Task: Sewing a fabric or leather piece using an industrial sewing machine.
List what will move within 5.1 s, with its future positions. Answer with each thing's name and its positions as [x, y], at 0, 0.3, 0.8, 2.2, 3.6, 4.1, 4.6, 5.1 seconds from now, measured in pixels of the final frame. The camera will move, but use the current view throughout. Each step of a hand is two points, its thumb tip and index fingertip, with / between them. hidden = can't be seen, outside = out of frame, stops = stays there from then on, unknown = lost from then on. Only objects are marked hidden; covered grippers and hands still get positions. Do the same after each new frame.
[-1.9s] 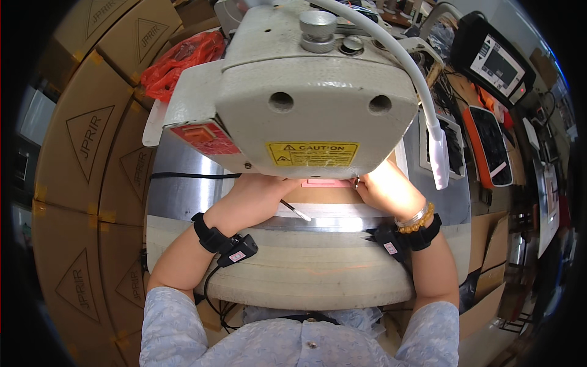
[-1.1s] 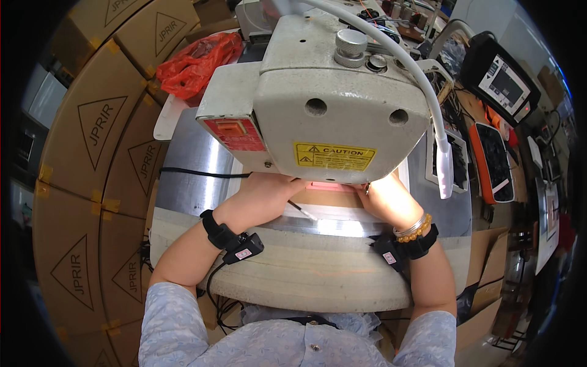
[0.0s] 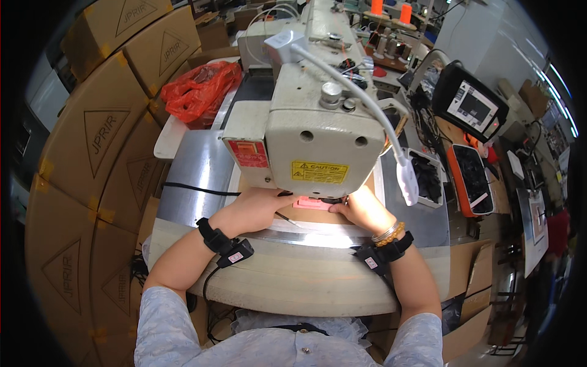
black cord with buckle and orange tag: [206, 190] [207, 192] [312, 260] [404, 315] [468, 349] [498, 364] [493, 365] [535, 303]
small black-handled screwdriver: [286, 218] [288, 213] [285, 272] [311, 325] [326, 316] [329, 314] [333, 314] [334, 311]
left hand: [271, 209]/[299, 196] [271, 206]/[292, 191] [289, 269]/[306, 261] [314, 329]/[322, 326] [321, 320]/[336, 324] [327, 317]/[337, 322] stops
right hand: [334, 211]/[327, 192] [338, 201]/[334, 195] [360, 247]/[359, 243] [473, 281]/[470, 274] [475, 321]/[476, 319] unknown

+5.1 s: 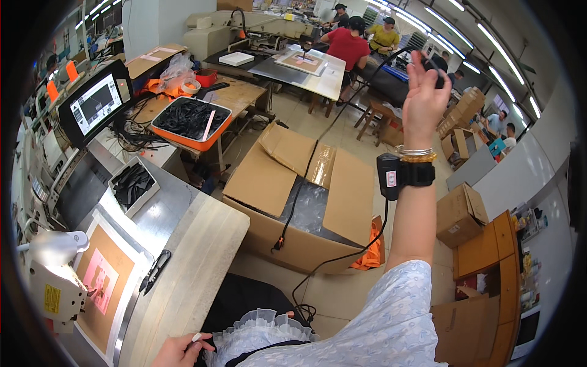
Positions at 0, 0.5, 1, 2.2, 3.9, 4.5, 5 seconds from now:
black cord with buckle and orange tag: [350, 99] [309, 193] [351, 146] [310, 160] [306, 199] [303, 169] [303, 169]
small black-handled screwdriver: [195, 339] [196, 338] hidden hidden [164, 339] [138, 335] [125, 315]
left hand: [198, 344]/[210, 338] [200, 347]/[211, 338] [196, 342]/[208, 334] [198, 343]/[209, 335] [172, 345]/[178, 335] [155, 341]/[152, 326] [144, 320]/[138, 312]
right hand: [431, 72]/[429, 67] [314, 199]/[314, 195] [361, 144]/[367, 138] [336, 145]/[330, 144] [282, 265]/[285, 255] [282, 189]/[271, 194] [117, 243]/[116, 249]

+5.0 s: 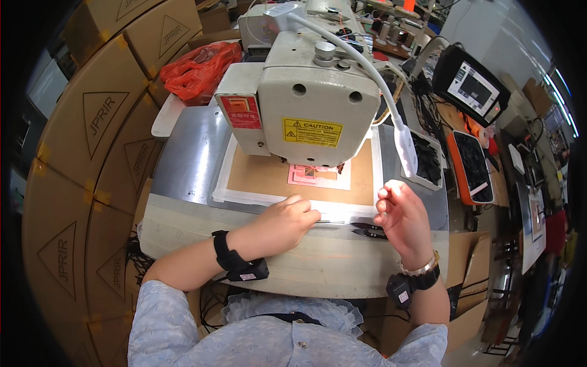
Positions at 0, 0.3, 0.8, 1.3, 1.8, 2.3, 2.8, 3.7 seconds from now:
small black-handled screwdriver: [323, 221] [320, 215] [314, 205] [314, 205] [314, 205] [314, 205] [314, 205] hidden
left hand: [309, 228]/[316, 220] [314, 225]/[316, 217] [299, 199]/[305, 178] [283, 182]/[289, 170] [262, 163]/[258, 157] [293, 220]/[291, 211] [310, 237]/[310, 229] [306, 208]/[315, 197]
right hand: [396, 187]/[387, 186] [381, 179]/[375, 178] [384, 185]/[376, 185] [416, 173]/[408, 170] [432, 165]/[429, 163] [426, 149]/[426, 147] [429, 152]/[435, 154] [341, 204]/[338, 203]

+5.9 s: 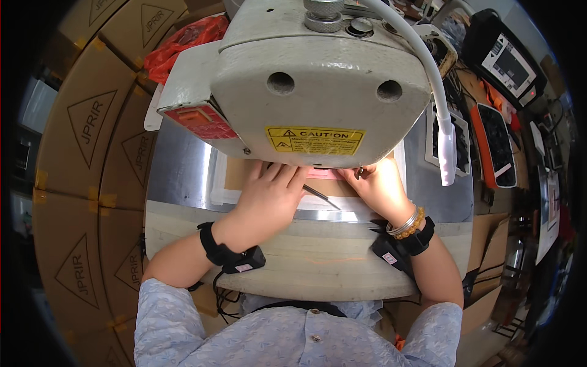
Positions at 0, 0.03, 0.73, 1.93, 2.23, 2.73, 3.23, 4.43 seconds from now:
small black-handled screwdriver: [317, 195] [319, 192] [323, 187] stops
left hand: [301, 196]/[307, 169] [302, 198]/[307, 171] [314, 200]/[315, 174] [319, 198]/[316, 171] [317, 199]/[316, 170] [323, 202]/[319, 179] [323, 204]/[318, 176] [315, 198]/[318, 175]
right hand: [345, 174]/[345, 170] [345, 173]/[345, 169] [344, 170]/[346, 167] [338, 182]/[336, 177] [338, 179]/[336, 176] [340, 182]/[334, 174] [343, 183]/[335, 172] [354, 173]/[348, 164]

